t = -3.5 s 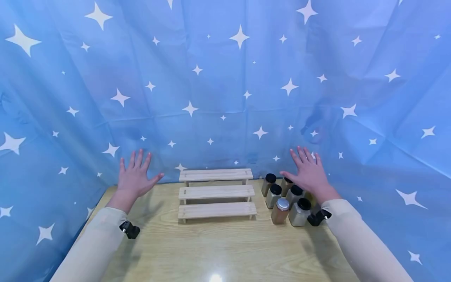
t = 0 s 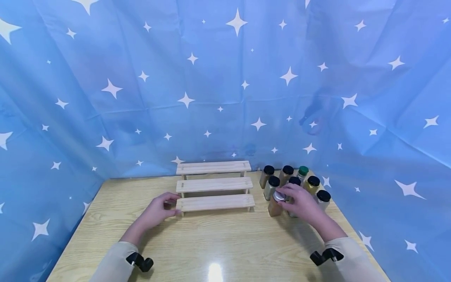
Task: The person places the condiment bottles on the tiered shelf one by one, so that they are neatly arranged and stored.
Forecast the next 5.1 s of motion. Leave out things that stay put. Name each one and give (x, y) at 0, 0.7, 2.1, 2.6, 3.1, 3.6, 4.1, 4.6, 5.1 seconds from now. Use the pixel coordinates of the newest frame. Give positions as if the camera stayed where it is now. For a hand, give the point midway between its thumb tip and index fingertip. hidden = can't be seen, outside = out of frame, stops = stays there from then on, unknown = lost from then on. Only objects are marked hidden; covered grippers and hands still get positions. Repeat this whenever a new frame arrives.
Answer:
silver-lidded jar of red spice: (276, 204) (264, 187) (222, 160) (207, 158) (196, 158) (192, 160) stops
right hand: (284, 197) (272, 179) (224, 152) (209, 150) (198, 149) (194, 150) (194, 150) (211, 156) (240, 175)

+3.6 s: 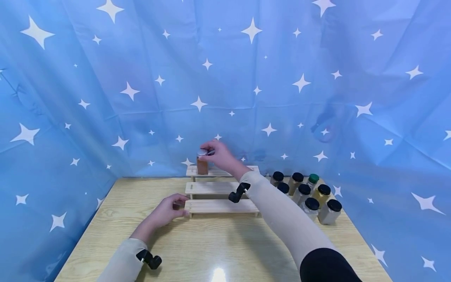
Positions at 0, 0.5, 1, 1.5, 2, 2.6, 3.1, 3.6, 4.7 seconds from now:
right hand: (205, 153) (205, 153) (222, 159) (250, 179) (280, 185) (301, 190) (312, 196) (312, 201) (312, 201)

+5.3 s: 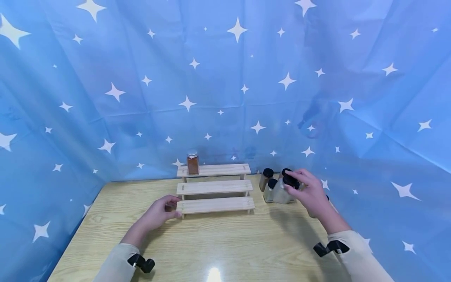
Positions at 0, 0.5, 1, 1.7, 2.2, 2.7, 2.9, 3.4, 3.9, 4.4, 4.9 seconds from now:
large black-lidded jar of white seasoning: (285, 190) (263, 174) (241, 161) (219, 157) (215, 159) stops
right hand: (291, 179) (270, 162) (245, 150) (221, 147) (217, 150) (216, 150) (216, 149) (237, 157) (274, 169) (309, 183) (321, 192)

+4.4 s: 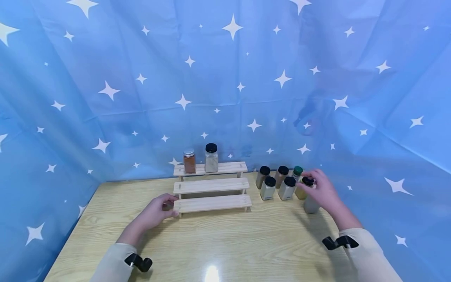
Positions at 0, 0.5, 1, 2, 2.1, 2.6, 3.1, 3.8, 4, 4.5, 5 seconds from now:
black-lidded jar of greyish seasoning: (311, 205) (311, 205) (312, 201) (306, 196) (304, 193) (282, 179) (259, 169) (238, 158) (235, 157) stops
right hand: (305, 180) (317, 189) (317, 193) (313, 184) (311, 182) (285, 170) (262, 159) (239, 149) stops

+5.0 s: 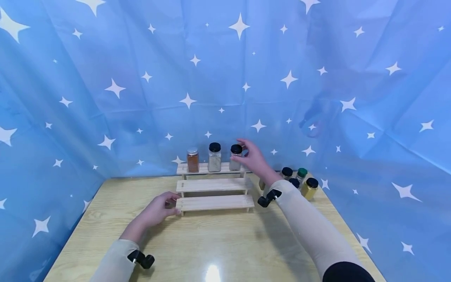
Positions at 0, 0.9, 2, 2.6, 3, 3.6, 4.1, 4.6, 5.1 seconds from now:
small black-lidded jar of pale powder: (270, 190) (270, 190) (270, 190) (270, 190) (270, 190) (272, 187) (265, 180) (248, 180) (227, 177)
right hand: (240, 148) (258, 156) (288, 169) (281, 178) (278, 181) (278, 180) (271, 173) (254, 172) (232, 170)

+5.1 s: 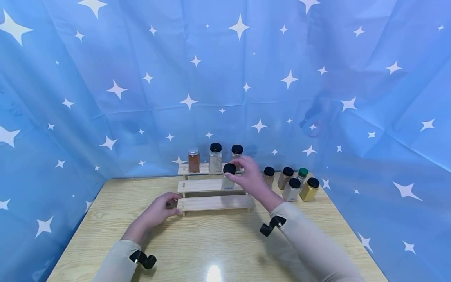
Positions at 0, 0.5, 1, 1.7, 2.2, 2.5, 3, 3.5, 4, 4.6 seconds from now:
small black-lidded jar of pale powder: (228, 177) (211, 177) (199, 177) (194, 177) stops
right hand: (232, 170) (214, 170) (201, 169) (197, 169) (196, 169) (197, 169) (221, 179) (268, 180) (294, 180) (299, 182)

